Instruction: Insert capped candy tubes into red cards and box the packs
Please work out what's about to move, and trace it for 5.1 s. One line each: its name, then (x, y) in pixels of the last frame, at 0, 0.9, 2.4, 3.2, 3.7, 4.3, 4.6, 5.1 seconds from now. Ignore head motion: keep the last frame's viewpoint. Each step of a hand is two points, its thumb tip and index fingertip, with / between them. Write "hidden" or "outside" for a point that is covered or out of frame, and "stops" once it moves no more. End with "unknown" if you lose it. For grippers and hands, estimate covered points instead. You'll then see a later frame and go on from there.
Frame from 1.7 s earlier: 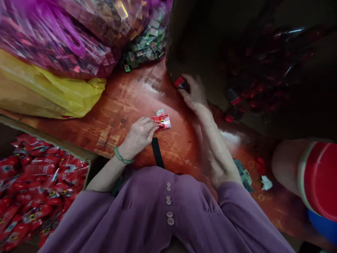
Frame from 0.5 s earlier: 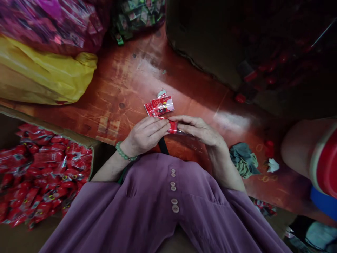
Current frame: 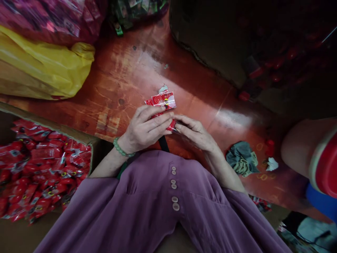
red-capped candy tube: (175, 126) (170, 119) (167, 117) (170, 118) (171, 116) (169, 122) (186, 120) (185, 116)
red printed card sleeve: (165, 122) (154, 111) (150, 104) (157, 103) (159, 103) (156, 108) (148, 101) (151, 99)
left hand: (170, 132)/(173, 122) (165, 114)/(167, 114) (166, 110)/(166, 111) (168, 111)/(169, 112) (164, 110)/(166, 109) (157, 103)/(159, 112) (153, 97)/(156, 107) (153, 96)/(158, 101)
right hand: (174, 125)/(166, 117) (167, 123)/(165, 109) (168, 125)/(162, 108) (171, 123)/(170, 111) (170, 123)/(172, 109) (172, 129)/(171, 118) (189, 127)/(187, 115) (182, 123)/(182, 116)

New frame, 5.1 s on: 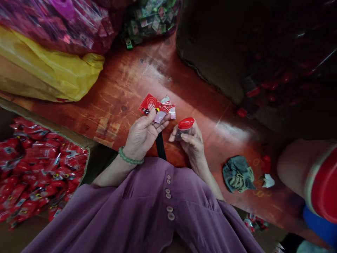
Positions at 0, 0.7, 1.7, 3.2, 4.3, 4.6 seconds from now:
red-capped candy tube: (185, 129) (200, 123) (204, 137) (194, 140) (187, 137) (187, 143)
red printed card sleeve: (153, 109) (169, 117) (170, 136) (172, 137) (170, 135) (173, 136)
left hand: (155, 106)/(160, 112) (176, 115)/(176, 123) (169, 136)/(172, 137) (179, 141)/(177, 138) (182, 138)/(181, 133) (182, 139)/(181, 138)
right hand: (182, 135)/(182, 128) (180, 122)/(183, 125) (199, 141)/(203, 123) (187, 142)/(182, 135) (182, 139)/(180, 136) (185, 137)/(184, 137)

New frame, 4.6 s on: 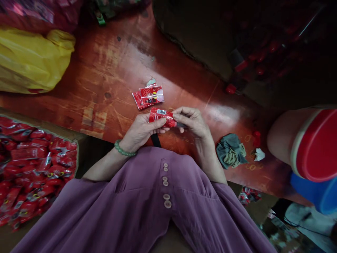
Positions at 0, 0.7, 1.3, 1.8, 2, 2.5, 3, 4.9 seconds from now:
red-capped candy tube: (176, 122) (169, 117) (171, 112) (168, 113) (167, 112) (166, 109) (163, 103) (121, 129)
red printed card sleeve: (161, 117) (159, 110) (160, 102) (155, 99) (157, 98) (154, 96) (155, 94) (114, 128)
left hand: (169, 118)/(169, 119) (169, 118)/(168, 117) (172, 111)/(170, 110) (168, 104)/(169, 102) (172, 106)/(171, 105) (169, 100)/(169, 98) (165, 97)/(164, 98) (125, 135)/(130, 128)
right hand: (172, 115)/(172, 118) (169, 113)/(169, 113) (170, 118)/(168, 104) (168, 119)/(166, 106) (168, 119)/(169, 108) (167, 115)/(168, 105) (166, 113)/(168, 106) (141, 145)/(143, 133)

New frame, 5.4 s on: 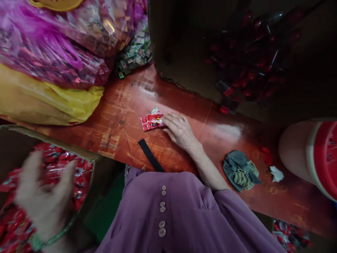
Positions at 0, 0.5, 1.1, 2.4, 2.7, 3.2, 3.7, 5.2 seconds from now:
red-capped candy tube: hidden hidden hidden (179, 135) (176, 138) (172, 140) (170, 139) (166, 128)
red printed card sleeve: (155, 120) (155, 118) (162, 115) (161, 136) (159, 142) (155, 144) (156, 140) (154, 119)
right hand: (164, 129)/(160, 121) (163, 125)/(159, 125) (207, 104)/(206, 100) (179, 138)/(180, 134) (173, 139)/(176, 139) (169, 138)/(175, 139) (168, 137)/(173, 138) (163, 131)/(164, 132)

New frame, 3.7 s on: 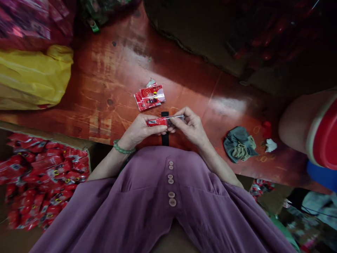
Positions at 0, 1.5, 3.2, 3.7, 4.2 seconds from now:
red-capped candy tube: (173, 120) (168, 107) (97, 139) hidden hidden
red printed card sleeve: (157, 122) (152, 97) (88, 141) hidden hidden
red printed card sleeve: hidden hidden (150, 95) (149, 94) (156, 91)
left hand: (167, 127)/(167, 125) (165, 101)/(168, 102) (104, 146)/(106, 136) (101, 135)/(72, 114) (149, 104)/(157, 98)
right hand: (171, 118)/(175, 119) (164, 112)/(164, 112) (140, 139)/(148, 137) (155, 104)/(150, 101) (177, 88)/(174, 88)

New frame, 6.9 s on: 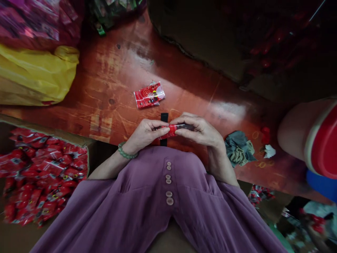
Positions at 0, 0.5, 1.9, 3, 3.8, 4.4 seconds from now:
red-capped candy tube: (181, 128) (181, 128) (177, 106) (180, 121) (167, 123) (168, 116)
red printed card sleeve: (163, 129) (164, 126) (163, 93) (171, 109) (157, 113) (160, 107)
left hand: (172, 130)/(174, 129) (174, 130)/(174, 130) (172, 101)/(172, 106) (175, 118)/(175, 120) (173, 113)/(173, 110) (171, 113)/(172, 111)
right hand: (175, 132)/(169, 126) (174, 131)/(168, 126) (173, 109)/(173, 102) (177, 126)/(179, 114) (171, 130)/(169, 117) (170, 123)/(175, 111)

